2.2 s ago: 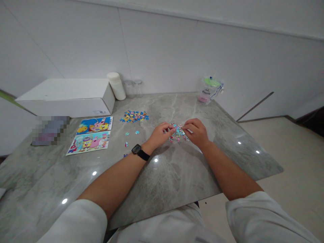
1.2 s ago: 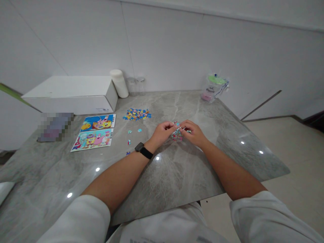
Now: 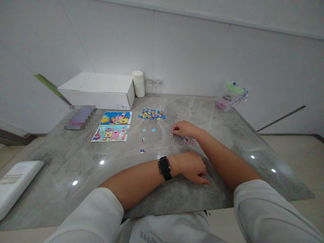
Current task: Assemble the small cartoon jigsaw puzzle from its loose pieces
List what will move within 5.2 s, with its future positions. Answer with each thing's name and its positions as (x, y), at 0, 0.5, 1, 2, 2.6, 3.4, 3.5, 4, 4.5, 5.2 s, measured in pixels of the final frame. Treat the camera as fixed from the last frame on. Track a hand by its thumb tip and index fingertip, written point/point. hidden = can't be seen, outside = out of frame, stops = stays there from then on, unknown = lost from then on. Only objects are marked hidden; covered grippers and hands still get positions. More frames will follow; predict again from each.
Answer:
left hand: (211, 185)/(198, 178) (207, 175)/(195, 170) (197, 149)/(193, 149) (185, 135)/(185, 133) (181, 123)/(181, 124) (178, 124)/(180, 120) (179, 124)/(181, 120) (191, 141)/(194, 139) (203, 157)/(206, 147) (203, 158)/(207, 153)
right hand: (173, 133)/(174, 134) (182, 137)/(182, 136) (188, 126)/(185, 128) (190, 123)/(187, 123) (184, 125)/(185, 123) (184, 132)/(181, 131) (182, 132)/(180, 132) (201, 126)/(200, 126) (206, 143)/(206, 141) (209, 139)/(207, 140)

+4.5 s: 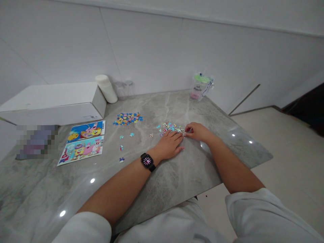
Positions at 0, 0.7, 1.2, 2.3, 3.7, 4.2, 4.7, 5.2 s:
left hand: (184, 149)/(185, 139) (183, 151)/(187, 144) (182, 152)/(185, 145) (162, 121)/(163, 116) (114, 151)/(118, 144) (114, 150)/(118, 144) (114, 150)/(118, 144) (117, 150)/(123, 144)
right hand: (185, 135)/(186, 133) (187, 131)/(186, 132) (185, 131)/(182, 129) (188, 128)/(187, 127) (185, 125)/(186, 125) (172, 136)/(170, 137) (172, 142)/(170, 140) (152, 144)/(152, 145)

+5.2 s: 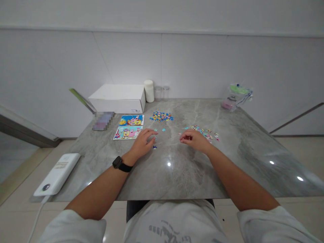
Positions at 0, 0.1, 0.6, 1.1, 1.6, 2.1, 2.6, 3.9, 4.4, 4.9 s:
pink puzzle piece: (181, 140) (178, 143) (177, 140) (174, 143) (174, 143) (179, 142) (184, 145) (178, 142) stops
left hand: (155, 138)/(158, 135) (157, 138)/(161, 135) (175, 143)/(173, 142) (173, 140)/(171, 144) (174, 141)/(171, 145) (168, 137)/(168, 136) (155, 136)/(155, 133) (154, 140)/(157, 139) (154, 138)/(156, 137) (175, 151)/(176, 147)
right hand: (181, 141)/(181, 141) (177, 143)/(177, 143) (178, 140)/(178, 139) (175, 145)/(175, 142) (176, 146)/(175, 141) (179, 144)/(177, 142) (186, 147)/(183, 147) (182, 139)/(179, 137) (182, 139)/(178, 137) (181, 131)/(179, 130)

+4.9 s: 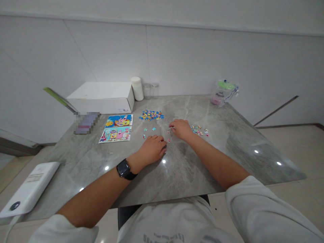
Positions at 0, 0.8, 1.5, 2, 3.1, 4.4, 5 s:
pink and white patterned puzzle piece: hidden hidden hidden hidden (184, 129) (169, 137) (169, 137)
left hand: (166, 150)/(167, 146) (171, 153)/(173, 146) (171, 153)/(175, 148) (172, 153)/(175, 148) (171, 152)/(169, 152) (170, 153)/(172, 149) (170, 153)/(172, 150)
right hand: (172, 129)/(170, 128) (173, 121)/(171, 121) (202, 138)/(204, 138) (208, 143)/(208, 143) (187, 131)/(185, 131) (171, 136)/(166, 136) (170, 136)/(165, 135)

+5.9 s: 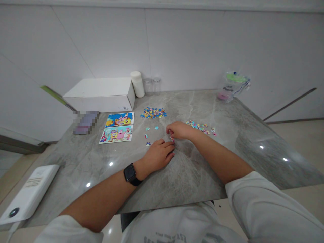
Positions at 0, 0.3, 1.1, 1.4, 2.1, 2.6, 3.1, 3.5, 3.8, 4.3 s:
white multicolored puzzle piece: hidden hidden hidden hidden hidden hidden (209, 130) (194, 113) (169, 121) (159, 126)
left hand: (174, 154)/(176, 150) (174, 155)/(175, 151) (174, 153)/(175, 144) (174, 152)/(175, 144) (174, 151)/(176, 144) (175, 151)/(178, 147) (174, 150)/(178, 147) (171, 144)/(174, 142) (168, 138)/(169, 137) (160, 129)/(158, 132)
right hand: (173, 136)/(168, 134) (176, 129)/(172, 129) (172, 130)/(171, 129) (172, 131)/(170, 130) (178, 121)/(176, 121) (212, 130)/(209, 129) (211, 130)/(210, 131) (195, 112)/(196, 114) (170, 117)/(173, 121) (160, 125)/(163, 129)

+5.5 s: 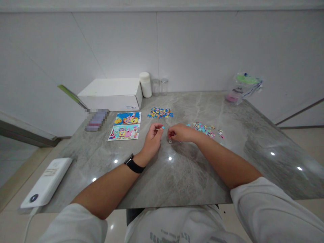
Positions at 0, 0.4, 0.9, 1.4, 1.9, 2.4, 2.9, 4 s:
blue and pink puzzle piece: hidden hidden hidden hidden (197, 136) (165, 133) (162, 138) (157, 142)
left hand: (163, 128)/(163, 127) (165, 133)/(164, 128) (173, 143)/(174, 145) (178, 153)/(180, 154) (155, 125)/(155, 126) (154, 130)/(153, 132) (161, 140)/(160, 143) (149, 139)/(151, 138)
right hand: (172, 139)/(170, 139) (171, 140)/(170, 140) (191, 116)/(189, 116) (201, 132)/(198, 132) (201, 138)/(199, 138) (167, 132)/(167, 132) (164, 135)/(162, 132) (160, 143)/(158, 142)

